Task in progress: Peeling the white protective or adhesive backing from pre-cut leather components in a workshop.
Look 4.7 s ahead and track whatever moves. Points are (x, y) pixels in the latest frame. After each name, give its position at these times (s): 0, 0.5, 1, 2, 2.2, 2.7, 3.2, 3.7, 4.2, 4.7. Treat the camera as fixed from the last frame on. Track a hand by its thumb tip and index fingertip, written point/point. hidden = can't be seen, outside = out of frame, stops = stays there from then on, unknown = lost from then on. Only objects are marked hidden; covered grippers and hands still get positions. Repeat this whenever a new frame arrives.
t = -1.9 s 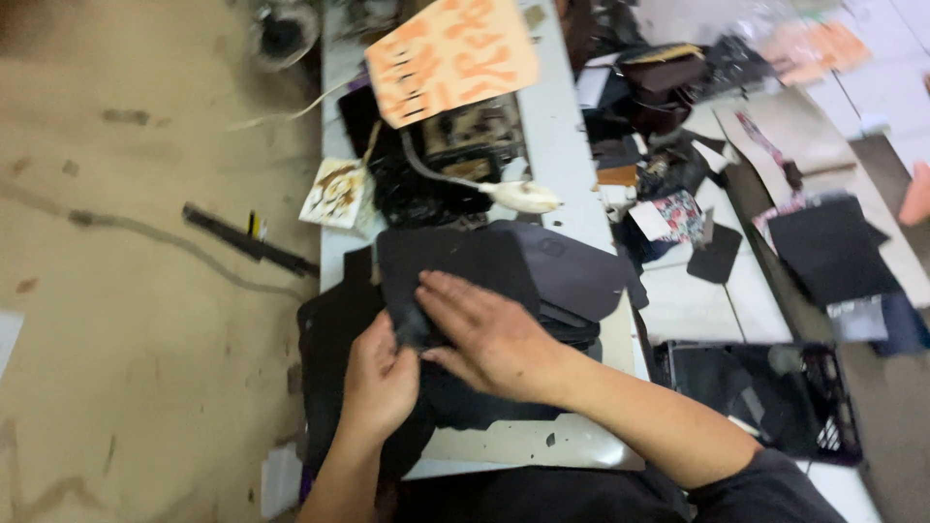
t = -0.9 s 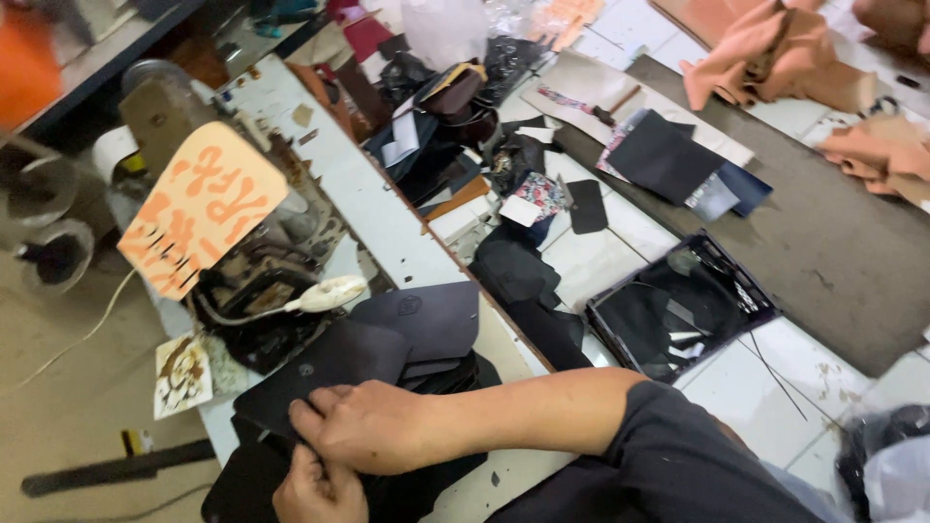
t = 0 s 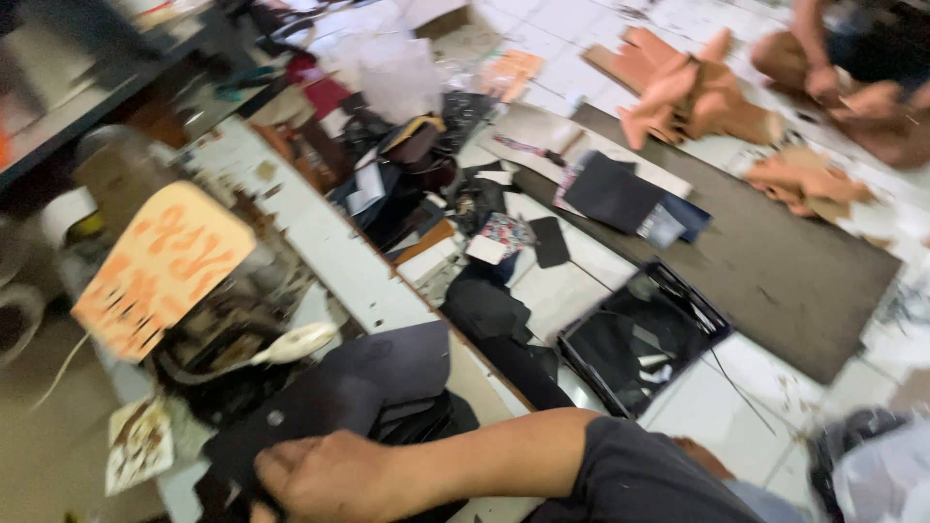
black layered leather flap with green insert: (295, 429) (267, 472) (258, 494) (245, 503) (259, 492) (224, 521) (245, 520) outside outside (216, 494)
left hand: (327, 474)/(319, 458) (295, 506)/(241, 464) (255, 521)/(226, 477) outside/(232, 490) outside/(233, 491) outside/(209, 501) outside/(226, 502) outside/(206, 518) outside outside
right hand: (259, 511)/(277, 474) (307, 481)/(253, 468) (314, 465)/(273, 472) (235, 476)/(239, 489) (271, 448)/(272, 461) outside/(215, 494) (232, 490)/(243, 503) outside/(206, 499) outside (283, 511)/(237, 489)

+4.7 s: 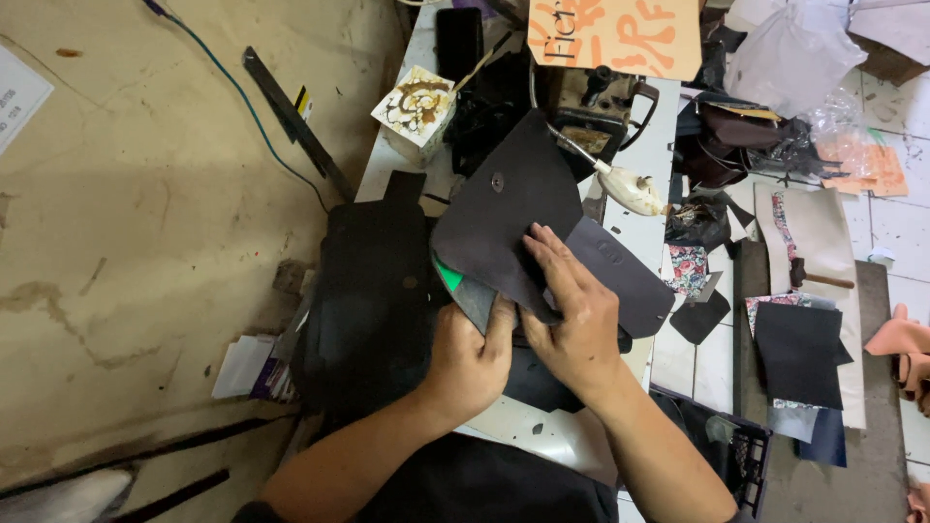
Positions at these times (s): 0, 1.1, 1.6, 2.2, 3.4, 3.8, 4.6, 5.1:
black layered leather flap with green insert: (504, 225) (519, 269) (495, 282) (507, 261) (424, 263) (415, 277) (474, 270) (440, 253)
left hand: (508, 294)/(519, 316) (481, 312)/(502, 302) (488, 297)/(492, 286) (499, 306)/(497, 321) (486, 311)/(494, 297) (522, 306)/(508, 292) (517, 358)/(521, 321) (499, 357)/(506, 314)
right hand: (524, 289)/(525, 241) (549, 285)/(552, 253) (499, 291)/(529, 219) (549, 246)/(545, 259) (510, 303)/(519, 234) (526, 288)/(503, 270) (570, 259)/(563, 266) (555, 279)/(551, 247)

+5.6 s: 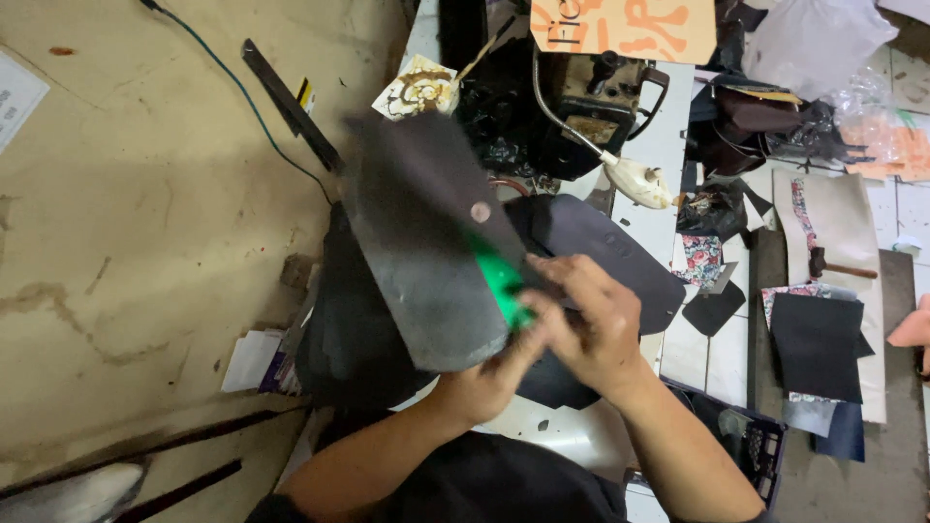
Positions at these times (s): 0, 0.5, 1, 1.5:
black layered leather flap with green insert: (440, 244) (468, 241) (483, 292) (542, 252)
left hand: (537, 337)/(530, 302) (522, 335)/(512, 303) (551, 366)/(550, 358) (505, 376)/(513, 332)
right hand: (523, 298)/(534, 267) (559, 287)/(573, 312) (547, 350)/(515, 263) (642, 291)/(606, 232)

